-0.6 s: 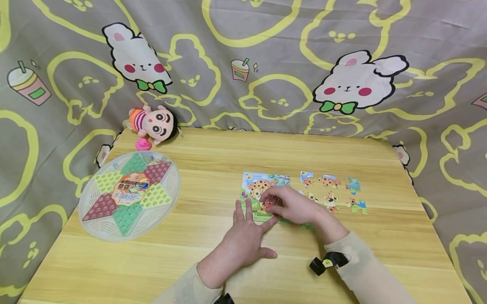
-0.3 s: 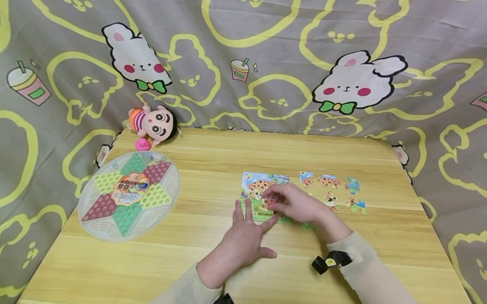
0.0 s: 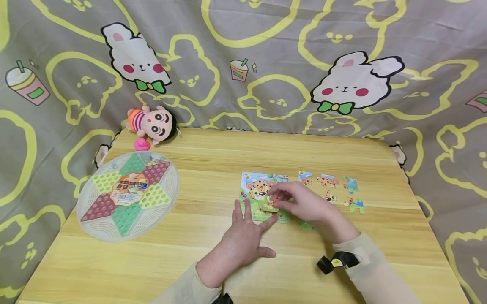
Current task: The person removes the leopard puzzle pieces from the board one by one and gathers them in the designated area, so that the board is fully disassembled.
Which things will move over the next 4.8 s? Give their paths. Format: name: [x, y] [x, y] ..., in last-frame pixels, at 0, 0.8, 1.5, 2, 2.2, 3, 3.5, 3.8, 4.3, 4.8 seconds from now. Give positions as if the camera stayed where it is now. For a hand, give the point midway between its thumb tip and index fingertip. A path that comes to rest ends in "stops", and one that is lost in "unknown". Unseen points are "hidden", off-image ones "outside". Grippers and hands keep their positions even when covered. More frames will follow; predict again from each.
leopard body puzzle piece: [269, 203] [311, 207] [332, 224] [332, 224] [332, 224] [333, 223] hidden hidden hidden hidden
right hand: [271, 202] [314, 206] [334, 222] [334, 223] [335, 223] [335, 223] [311, 213] [288, 206] [279, 209] [279, 210]

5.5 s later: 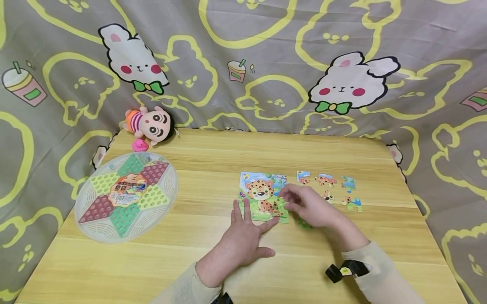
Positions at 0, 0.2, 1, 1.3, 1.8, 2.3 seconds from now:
green corner puzzle piece with leopard tail: [279, 207] [286, 207] [337, 215] [352, 220] [359, 225] [358, 226]
right hand: [282, 203] [290, 202] [342, 210] [356, 215] [360, 220] [361, 220]

